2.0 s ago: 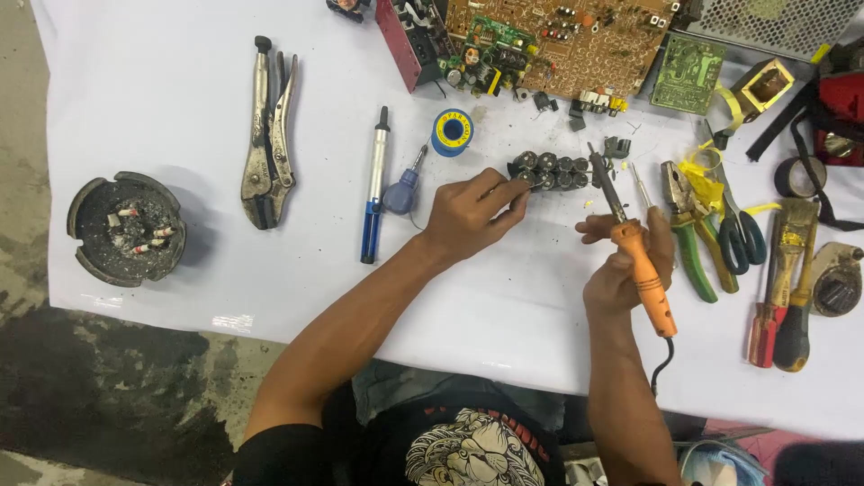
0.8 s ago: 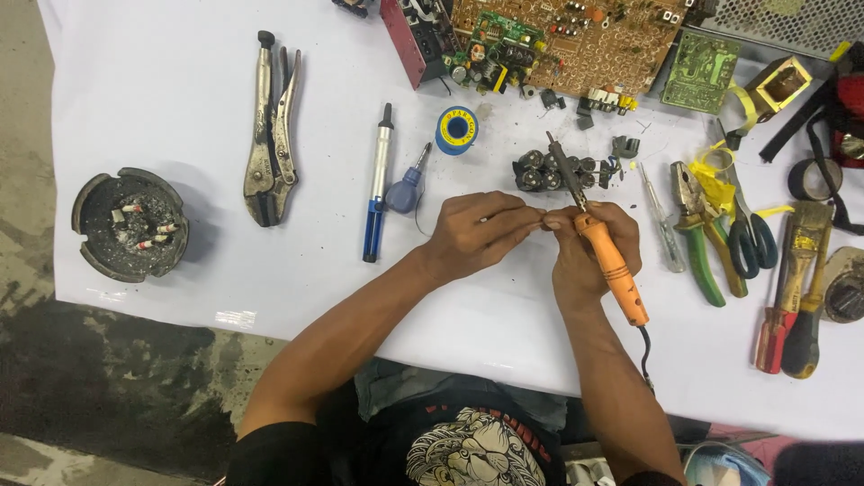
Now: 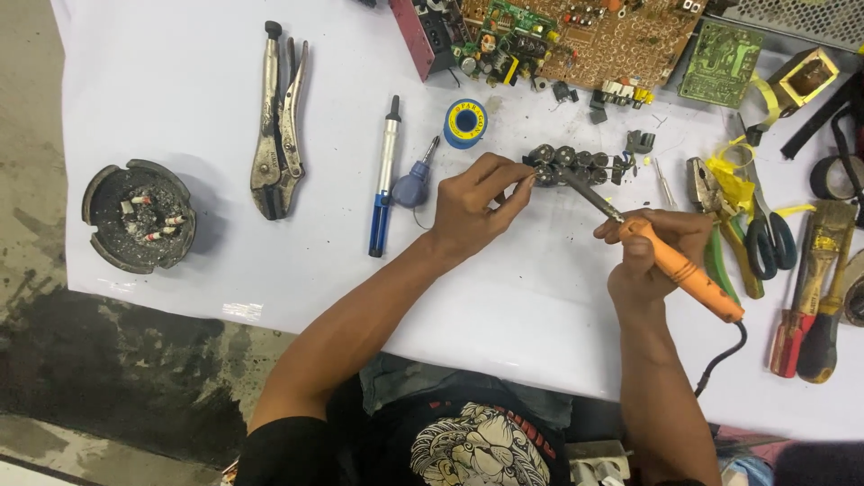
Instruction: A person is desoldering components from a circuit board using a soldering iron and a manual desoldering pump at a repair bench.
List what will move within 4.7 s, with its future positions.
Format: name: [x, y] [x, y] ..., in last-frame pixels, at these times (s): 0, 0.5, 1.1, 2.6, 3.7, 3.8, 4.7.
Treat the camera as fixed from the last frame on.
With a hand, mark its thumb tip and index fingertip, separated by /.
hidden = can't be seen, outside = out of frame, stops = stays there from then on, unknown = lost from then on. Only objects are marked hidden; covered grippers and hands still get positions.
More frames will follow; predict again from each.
orange soldering iron: [651, 246] [632, 249] [635, 248] [633, 242] stops
right hand: [641, 240]/[650, 220] [609, 247]/[628, 226] [617, 244]/[631, 222] [612, 237]/[629, 217] stops

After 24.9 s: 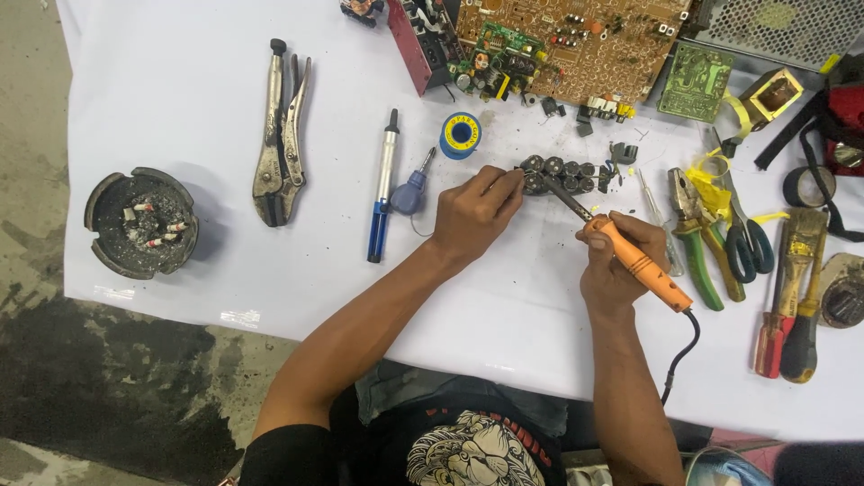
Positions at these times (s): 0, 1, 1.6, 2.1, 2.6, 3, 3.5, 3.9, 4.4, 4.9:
orange soldering iron: [616, 242] [617, 241] [653, 253] [611, 241] [610, 240] [608, 241] [626, 249] [647, 256] [630, 253] [583, 234]
thin solder wire: [413, 227] [414, 227] [425, 227] [437, 231] [434, 232] [433, 233] [419, 229] [421, 226] [426, 226] [429, 229]
left hand: [521, 183]/[520, 178] [522, 183]/[520, 177] [541, 206]/[543, 202] [547, 232]/[553, 229] [548, 233]/[553, 230] [551, 233]/[553, 231] [528, 199]/[534, 195] [526, 187]/[532, 180] [534, 191]/[541, 183] [544, 221]/[550, 217]
right hand: [600, 237]/[614, 219] [603, 235]/[617, 220] [634, 268]/[676, 228] [560, 237]/[600, 221] [573, 237]/[608, 226] [573, 233]/[608, 226] [613, 264]/[630, 216] [641, 256]/[653, 222] [615, 257]/[636, 229] [559, 226]/[567, 225]

